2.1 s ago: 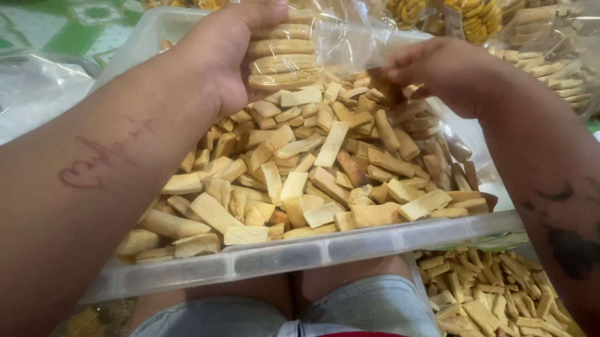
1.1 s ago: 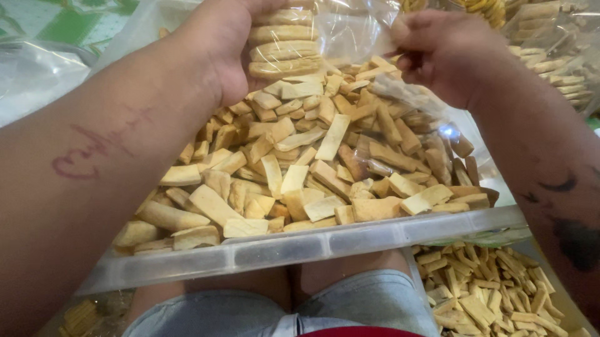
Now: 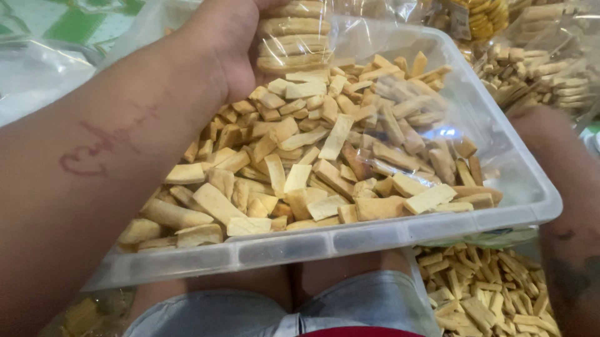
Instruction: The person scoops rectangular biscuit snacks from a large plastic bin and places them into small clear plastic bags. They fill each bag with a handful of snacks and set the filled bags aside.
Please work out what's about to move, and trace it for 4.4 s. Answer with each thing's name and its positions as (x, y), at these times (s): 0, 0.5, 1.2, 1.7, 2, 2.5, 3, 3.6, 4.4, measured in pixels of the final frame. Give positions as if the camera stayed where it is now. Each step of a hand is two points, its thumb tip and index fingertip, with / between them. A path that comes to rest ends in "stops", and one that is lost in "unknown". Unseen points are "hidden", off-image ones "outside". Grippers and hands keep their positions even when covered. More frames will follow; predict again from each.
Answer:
clear bag of stacked biscuits: (298, 36) (302, 42) (292, 36) (322, 89) (315, 92) (312, 91) (317, 82) (314, 87) (321, 84)
pale rectangular biscuit: hidden hidden outside (365, 33) (351, 31) (326, 46) hidden hidden hidden
left hand: outside/(315, 11) outside/(308, 10) outside/(284, 5) (302, 43)/(313, 63) (305, 39)/(316, 61) (313, 36)/(326, 49) (316, 26)/(328, 44) (325, 42)/(329, 57) (331, 41)/(340, 62)
right hand: (507, 123)/(513, 123) (417, 57)/(415, 63) (418, 5)/(415, 16) (391, 29)/(373, 33) (384, 32)/(377, 33) (351, 56)/(336, 47) (354, 43)/(350, 40) (350, 60)/(348, 53) (354, 58)/(376, 49)

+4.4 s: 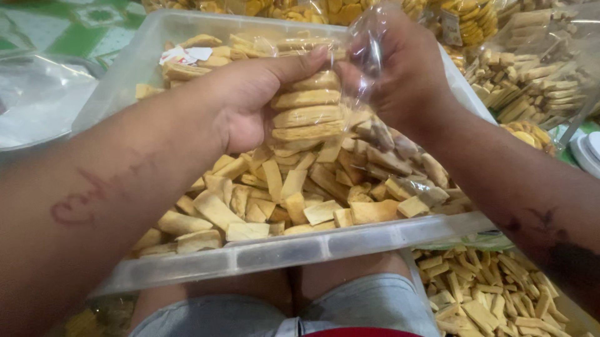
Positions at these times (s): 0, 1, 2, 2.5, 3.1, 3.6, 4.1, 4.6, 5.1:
clear bag of stacked biscuits: (311, 94) (270, 61) (278, 72) (284, 78) (285, 76) (275, 70) (278, 55) (294, 67) (303, 85)
long golden biscuit: (185, 224) (185, 224) (185, 224) (174, 220) (261, 152) (316, 109) (369, 38) (344, 44) (333, 63)
left hand: (319, 53)/(329, 72) (276, 13)/(279, 18) (283, 30)/(293, 41) (283, 33)/(294, 47) (285, 31)/(294, 48) (275, 27)/(285, 39) (266, 15)/(276, 29) (291, 25)/(298, 43) (316, 52)/(321, 68)
right hand: (343, 68)/(363, 59) (315, 160)/(293, 158) (228, 244)/(195, 247) (220, 233)/(171, 240) (231, 225)/(204, 214) (329, 117)/(319, 106) (402, 25)/(393, 34) (370, 56)/(367, 39) (355, 77)/(354, 74)

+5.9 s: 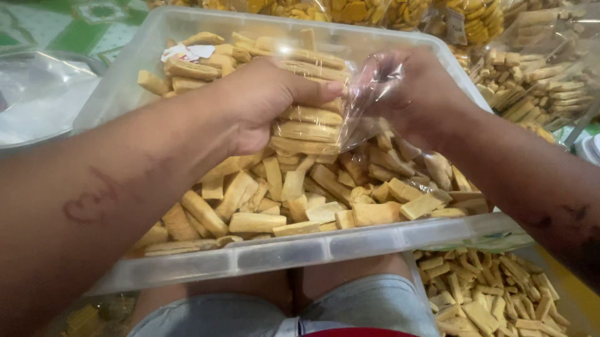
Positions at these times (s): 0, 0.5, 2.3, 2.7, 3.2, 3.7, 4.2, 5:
clear bag of stacked biscuits: (314, 101) (333, 77) (339, 84) (341, 87) (353, 66) (357, 91) (332, 98) (332, 69)
small printed paper label: hidden hidden hidden hidden hidden (349, 72) (353, 71) (406, 30)
left hand: (339, 86)/(345, 85) (322, 71)/(318, 67) (215, 43)/(197, 23) (192, 49)/(189, 38) (237, 14)/(239, 13) (337, 60)/(337, 57) (345, 68)/(348, 72) (327, 62)/(342, 24)
right hand: (347, 96)/(354, 98) (409, 22)/(386, 51) (352, 74)/(347, 78) (354, 74)/(345, 77) (372, 50)/(363, 65) (363, 58)/(362, 61) (344, 88)/(360, 67) (426, 29)/(430, 23)

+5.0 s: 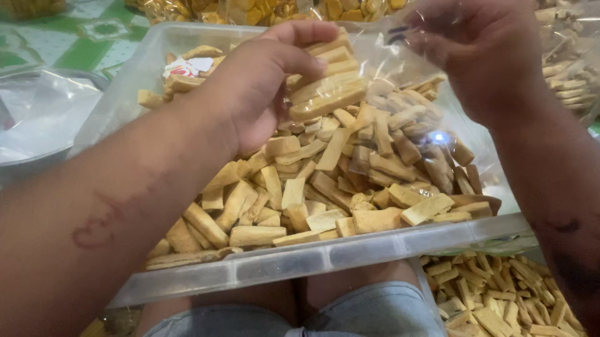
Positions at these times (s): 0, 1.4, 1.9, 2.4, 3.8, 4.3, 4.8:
clear bag of stacked biscuits: (326, 77) (248, 108) hidden hidden hidden hidden hidden
empty clear plastic bag: (409, 142) (409, 142) (400, 136) (398, 127) (348, 141) (327, 140) (331, 161)
left hand: (320, 70)/(334, 33) (287, 82)/(284, 66) unknown
right hand: (418, 35)/(421, 29) (405, 47)/(394, 48) (384, 129)/(366, 89) (404, 96)/(399, 52) (371, 90)/(354, 59) (364, 72)/(372, 5) (352, 129)/(330, 71)

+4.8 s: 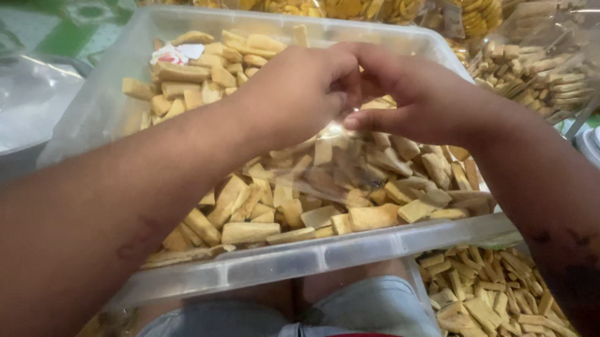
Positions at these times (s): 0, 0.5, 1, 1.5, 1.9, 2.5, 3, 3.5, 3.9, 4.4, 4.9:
empty clear plastic bag: (328, 154) (322, 153) (319, 152) (322, 134) (324, 132) (342, 162) (399, 156) (358, 172) (332, 25) (318, 58) (308, 38)
left hand: (349, 99)/(350, 91) (343, 97)/(344, 88) (351, 88)/(348, 83) (351, 69)/(349, 53) (359, 51)/(346, 59) (364, 114)/(346, 113) (402, 71)/(376, 120) (381, 99)/(366, 127) (307, 42)/(333, 71) (291, 2)/(301, 22) (318, 10)/(322, 26)
right hand: (350, 122)/(328, 61) (347, 130)/(338, 31) (346, 126)/(329, 62) (361, 86)/(345, 22) (363, 78)/(343, 29) (367, 107)/(367, 115) (508, 11)/(458, 75) (386, 109)/(382, 146) outside (309, 135)/(291, 77) (301, 141)/(291, 91)

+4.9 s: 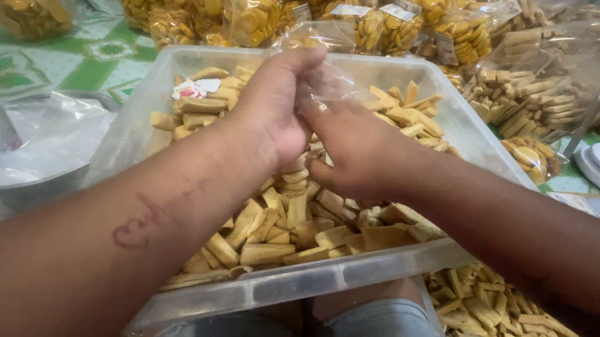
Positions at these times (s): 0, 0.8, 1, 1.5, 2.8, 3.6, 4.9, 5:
empty clear plastic bag: (319, 73) (335, 88) (331, 90) (330, 97) (357, 78) (295, 79) (301, 138) (301, 134)
left hand: (327, 50)/(331, 62) (350, 64)/(342, 83) (352, 62)/(351, 69) (346, 86)/(350, 85) (333, 33)/(331, 82) (272, 54)/(284, 55) (315, 113)/(316, 129) (315, 114)/(315, 129)
right hand: (314, 163)/(303, 118) (275, 146)/(283, 97) (277, 148)/(297, 104) (286, 168)/(290, 134) (303, 145)/(340, 51) (368, 97)/(362, 102) (397, 90)/(390, 80) (391, 92)/(387, 84)

